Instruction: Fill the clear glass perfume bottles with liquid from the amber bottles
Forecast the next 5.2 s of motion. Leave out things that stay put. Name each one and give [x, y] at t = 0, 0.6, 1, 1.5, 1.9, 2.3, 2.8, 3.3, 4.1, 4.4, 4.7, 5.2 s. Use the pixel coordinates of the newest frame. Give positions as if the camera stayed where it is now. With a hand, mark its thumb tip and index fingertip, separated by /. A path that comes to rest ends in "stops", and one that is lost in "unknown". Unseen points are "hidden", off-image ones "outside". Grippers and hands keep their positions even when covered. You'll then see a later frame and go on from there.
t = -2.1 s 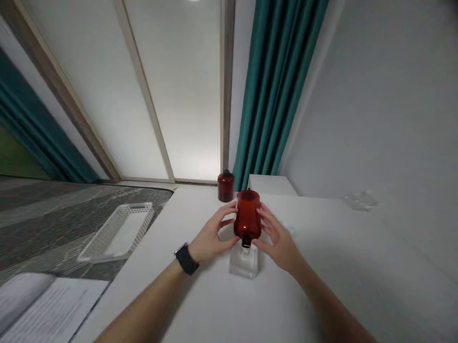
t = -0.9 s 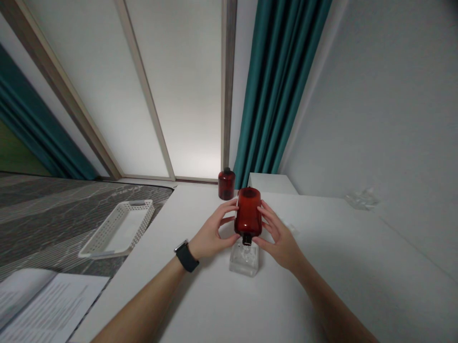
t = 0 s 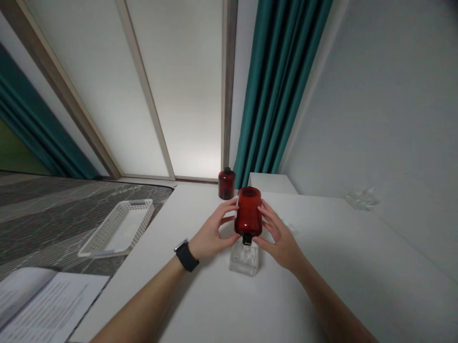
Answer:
right hand: [253, 238]/[258, 209] [254, 238]/[258, 209] [254, 238]/[257, 209] [254, 238]/[258, 209] [254, 238]/[258, 209] [253, 237]/[257, 208] [254, 238]/[257, 209] [254, 238]/[258, 209] [254, 237]/[257, 208] [254, 235]/[256, 209] [253, 225]/[253, 208] [255, 201]/[249, 204]

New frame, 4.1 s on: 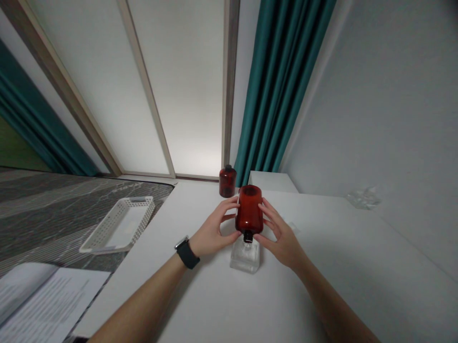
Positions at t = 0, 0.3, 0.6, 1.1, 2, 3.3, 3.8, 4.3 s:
left hand: [241, 233]/[245, 208] [240, 232]/[245, 207] [237, 222]/[244, 205] [236, 213]/[241, 201] [247, 256]/[249, 240] [244, 270]/[245, 235] stops
right hand: [256, 235]/[258, 206] [255, 233]/[257, 206] [255, 223]/[254, 206] [256, 199]/[250, 202] [249, 253]/[249, 231] [272, 275]/[259, 257] [283, 240]/[272, 237] [283, 235]/[274, 225]

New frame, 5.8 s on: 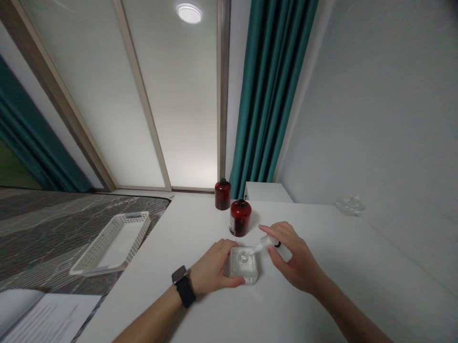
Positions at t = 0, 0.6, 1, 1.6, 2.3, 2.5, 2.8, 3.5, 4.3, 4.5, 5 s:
white pump top with tube: [268, 241] [247, 247] [245, 253] stops
left hand: [243, 285]/[242, 251] [246, 288]/[243, 247] [232, 255]/[247, 249] [237, 273]/[248, 250] [234, 267]/[249, 251] [232, 268]/[249, 251] [233, 267]/[249, 251] [236, 269]/[239, 233] [234, 280]/[237, 231] stops
right hand: [269, 244]/[258, 228] [249, 253]/[249, 233] [246, 262]/[246, 236] [251, 264]/[248, 234] [248, 262]/[248, 232] [249, 262]/[250, 230] [248, 261]/[249, 231] [247, 262]/[248, 231] [243, 262]/[248, 226] stops

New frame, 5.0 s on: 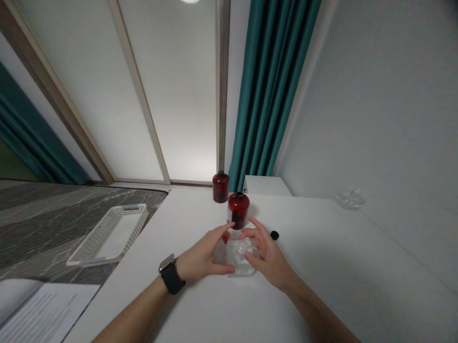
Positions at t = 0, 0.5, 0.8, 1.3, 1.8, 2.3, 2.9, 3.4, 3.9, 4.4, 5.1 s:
left hand: [232, 271]/[234, 223] [233, 269]/[236, 225] [235, 269]/[235, 227] [237, 257]/[234, 246] [239, 252]/[231, 249] [243, 253]/[233, 247] [236, 251]/[239, 228] [232, 245]/[237, 225] [241, 255]/[238, 243] [239, 250]/[233, 247] [232, 272]/[235, 231]
right hand: [242, 254]/[247, 219] [244, 252]/[244, 223] [243, 249]/[243, 225] [242, 273]/[244, 225] [237, 275]/[241, 226] [242, 274]/[242, 226] [244, 251]/[241, 226] [244, 243]/[239, 226] [240, 270]/[244, 223] [237, 270]/[243, 223] [245, 275]/[238, 230]

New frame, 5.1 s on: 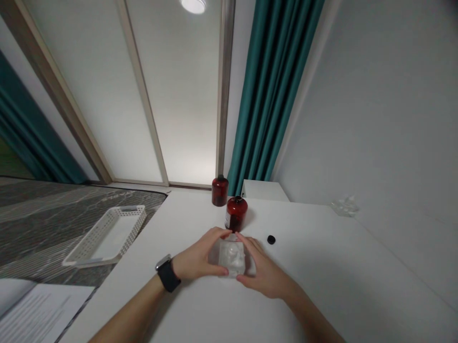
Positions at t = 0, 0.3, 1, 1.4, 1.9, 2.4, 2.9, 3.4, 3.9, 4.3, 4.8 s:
small black screw cap: [271, 239] [271, 239] [271, 239] [266, 232] [270, 228] [271, 230] [260, 233] [247, 191] [236, 194] stops
left hand: [229, 275]/[233, 235] [227, 277]/[235, 243] [225, 252]/[236, 240] [224, 245]/[232, 233] [223, 243]/[229, 232] [220, 237]/[225, 227] [236, 220]/[236, 196] [237, 217]/[238, 200] [238, 218]/[236, 202] [239, 219]/[235, 202] [243, 218]/[235, 203]
right hand: [242, 279]/[236, 234] [264, 247]/[253, 229] [270, 241]/[264, 228] [269, 229]/[263, 223] [274, 224]/[266, 221] [274, 225]/[272, 231] [261, 230]/[262, 238] [249, 199]/[247, 195] [239, 203]/[237, 202] [246, 203]/[237, 199] [248, 201]/[239, 194]

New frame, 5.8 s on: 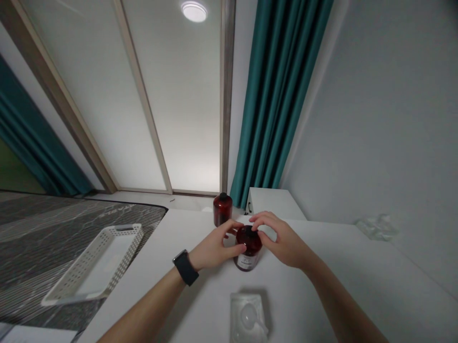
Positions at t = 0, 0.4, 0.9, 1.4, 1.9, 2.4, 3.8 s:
amber bottle with white label: [248, 249] [246, 249] [248, 249] [247, 249] [247, 249] [245, 250] [239, 253]
small black screw cap: [250, 231] [249, 233] [250, 232] [250, 233] [250, 233] [248, 233] [240, 236]
left hand: [245, 249]/[246, 230] [247, 248]/[247, 231] [247, 249]/[246, 231] [246, 248]/[248, 231] [246, 249]/[248, 231] [244, 240]/[246, 227] [231, 231]/[237, 227]
right hand: [260, 232]/[253, 235] [254, 236]/[244, 230] [257, 236]/[247, 219] [256, 235]/[244, 218] [253, 237]/[243, 219] [255, 244]/[246, 229] [246, 261]/[244, 236]

